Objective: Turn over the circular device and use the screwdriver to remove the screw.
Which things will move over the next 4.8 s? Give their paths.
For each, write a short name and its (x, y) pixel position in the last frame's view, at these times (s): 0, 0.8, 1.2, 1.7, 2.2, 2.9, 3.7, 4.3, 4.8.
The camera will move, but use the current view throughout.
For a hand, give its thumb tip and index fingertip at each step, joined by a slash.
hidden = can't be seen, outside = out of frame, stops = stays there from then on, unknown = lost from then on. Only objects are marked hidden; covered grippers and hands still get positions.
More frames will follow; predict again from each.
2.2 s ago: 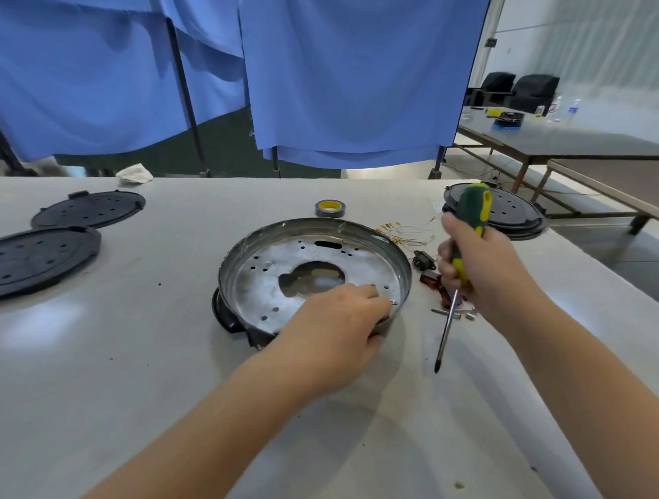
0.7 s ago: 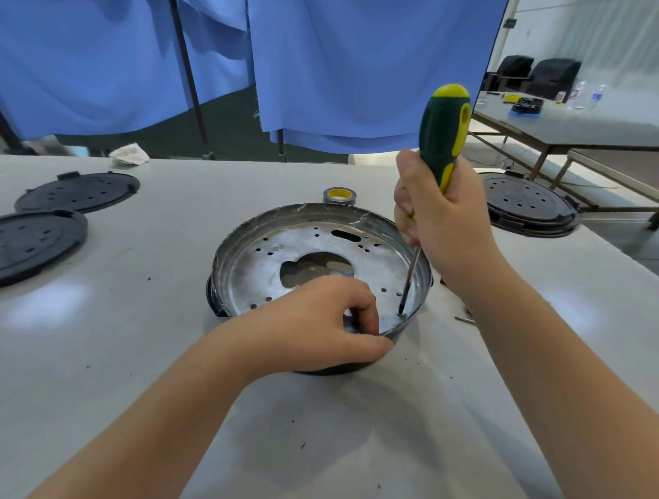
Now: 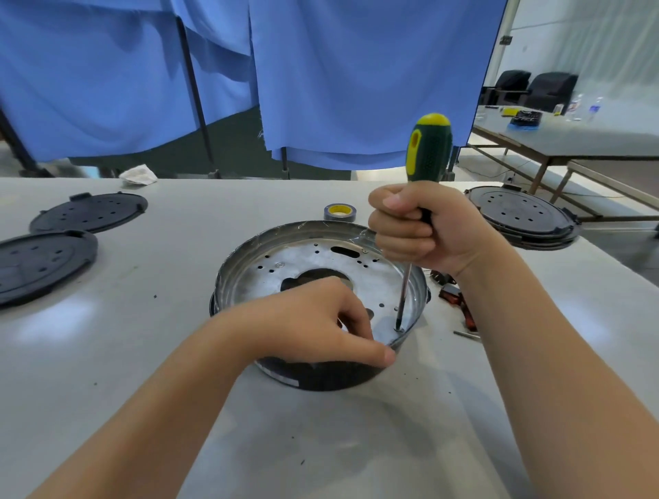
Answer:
left hand: (401, 354)/(374, 357) (415, 278)/(426, 286) (412, 287)/(408, 288) (427, 290)/(412, 289) (419, 295)/(419, 289) (410, 297)/(408, 288) (415, 304)/(422, 292) (411, 298)/(407, 288) (422, 303)/(404, 290)
right hand: (380, 212)/(413, 213) (413, 125)/(446, 135) (427, 132)/(400, 129) (411, 125)/(420, 140) (450, 147)/(420, 134) (418, 139)/(397, 124) (448, 156)/(407, 133) (409, 152)/(399, 118) (390, 146)/(402, 115)

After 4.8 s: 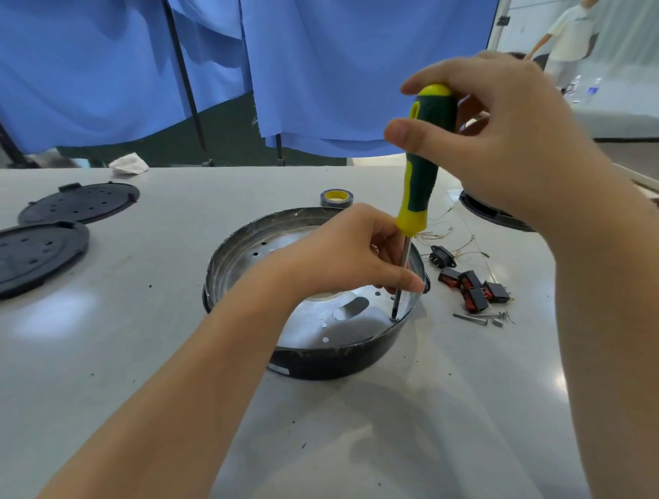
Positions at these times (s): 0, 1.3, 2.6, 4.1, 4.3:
green and yellow screwdriver: (413, 215) (416, 211) (422, 210) (366, 164) (335, 213)
left hand: (422, 284)/(403, 272) (407, 279)/(414, 273) (418, 274)/(408, 261) (382, 204)/(382, 211) (350, 238)/(352, 250)
right hand: (388, 119)/(400, 88) (431, 114)/(388, 104) (407, 121)/(411, 74) (404, 150)/(401, 124) (395, 239)/(405, 239)

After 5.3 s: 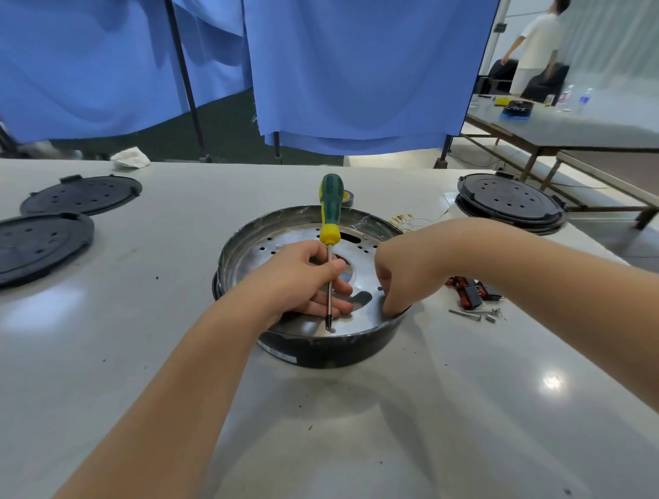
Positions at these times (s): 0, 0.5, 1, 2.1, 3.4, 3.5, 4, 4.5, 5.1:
green and yellow screwdriver: (329, 237) (331, 240) (334, 237) (374, 222) (448, 297) (450, 299) (445, 330) (451, 325) (534, 320)
round black and metal cooker base: (314, 283) (314, 283) (314, 283) (314, 283) (319, 277) (316, 270) (307, 256) (306, 259) (330, 285)
long silver screw: hidden hidden (442, 254) (467, 311) stops
small metal spacer: hidden hidden hidden hidden hidden (394, 336) (393, 339) (405, 336) (495, 322)
left hand: (343, 261)/(340, 271) (344, 262)/(341, 271) (345, 262)/(342, 271) (381, 256)/(382, 269) (395, 325)/(384, 275) (397, 314)/(388, 257) (388, 270)/(374, 227) (386, 278)/(371, 237) (405, 345)/(397, 300)
right hand: (381, 308)/(404, 296) (385, 303)/(386, 305) (455, 253)/(445, 255) (444, 209)/(437, 195) (430, 264)/(429, 254) (425, 268)/(427, 262) (386, 337)/(404, 313) (398, 331)/(415, 306) (495, 312)/(507, 306)

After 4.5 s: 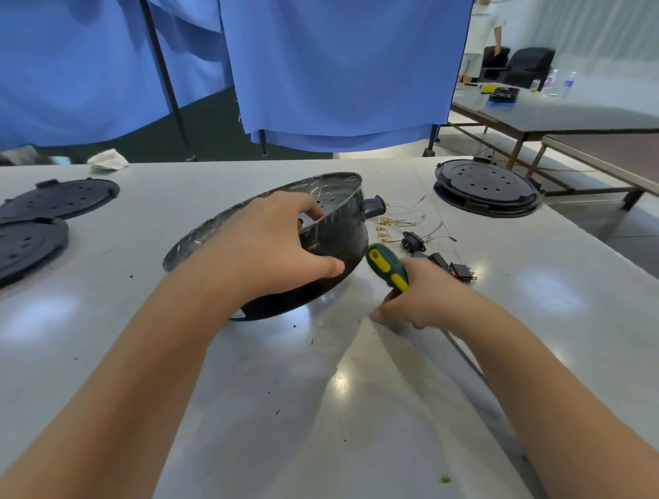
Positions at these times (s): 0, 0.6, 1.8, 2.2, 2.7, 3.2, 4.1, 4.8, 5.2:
green and yellow screwdriver: (420, 307) (501, 298) (423, 147) (395, 165) (398, 181) (387, 178) (393, 179) (386, 178) (380, 179)
round black and metal cooker base: (271, 248) (297, 272) (292, 290) (293, 307) stops
small metal spacer: (374, 319) (461, 301) hidden hidden hidden hidden hidden hidden hidden
left hand: (347, 262)/(332, 222) (369, 326)/(361, 283) (379, 282)/(355, 237) (367, 332)/(361, 254) (369, 338)/(365, 255) (367, 335)/(364, 254) stops
right hand: (369, 315)/(386, 290) (464, 292)/(474, 286) (449, 60)/(434, 82) (399, 87)/(396, 108) (398, 107)/(395, 129) (364, 121)/(384, 126) (380, 146)/(378, 130) (369, 125)/(369, 118) (371, 139)/(372, 101)

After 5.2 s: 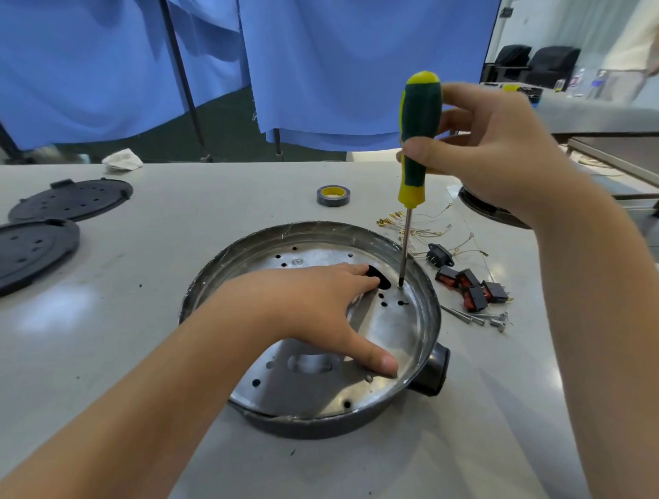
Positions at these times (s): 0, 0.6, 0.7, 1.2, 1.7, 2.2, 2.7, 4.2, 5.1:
left hand: (397, 365)/(390, 271) (410, 233)/(422, 228) (406, 235)/(422, 233) (411, 235)/(419, 235) (425, 239)/(406, 237) (407, 239)/(420, 233) (425, 239)/(403, 241) (412, 242)/(425, 234) (432, 244)/(409, 238)
right hand: (405, 146)/(407, 102) (424, 151)/(424, 91) (425, 150)/(425, 93) (402, 117)/(421, 111) (391, 119)/(413, 89) (456, 121)/(420, 82) (393, 123)/(412, 84) (411, 134)/(434, 75) (393, 154)/(419, 84)

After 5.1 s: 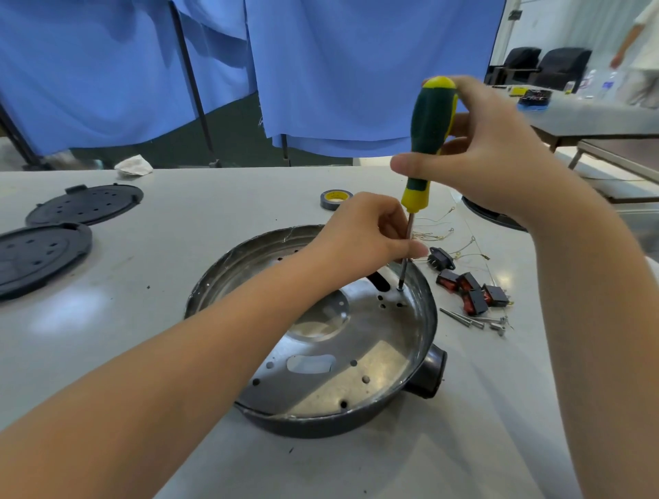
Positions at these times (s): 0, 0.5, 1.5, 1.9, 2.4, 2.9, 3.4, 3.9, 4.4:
green and yellow screwdriver: (415, 196) (412, 194) (422, 195) (427, 192) (427, 190) (461, 165) (464, 172) (457, 177) (436, 199)
left hand: (430, 247)/(407, 241) (427, 247)/(403, 240) (424, 251)/(412, 245) (410, 284)/(401, 283) (405, 278)/(396, 280) (408, 278)/(399, 272) (411, 275)/(399, 265) (414, 268)/(395, 263) (408, 275)/(390, 273)
right hand: (389, 160)/(415, 92) (383, 161)/(407, 126) (395, 168)/(408, 121) (401, 161)/(425, 114) (400, 154)/(423, 105) (440, 113)/(476, 77) (438, 114)/(475, 91) (430, 121)/(465, 98) (401, 160)/(430, 135)

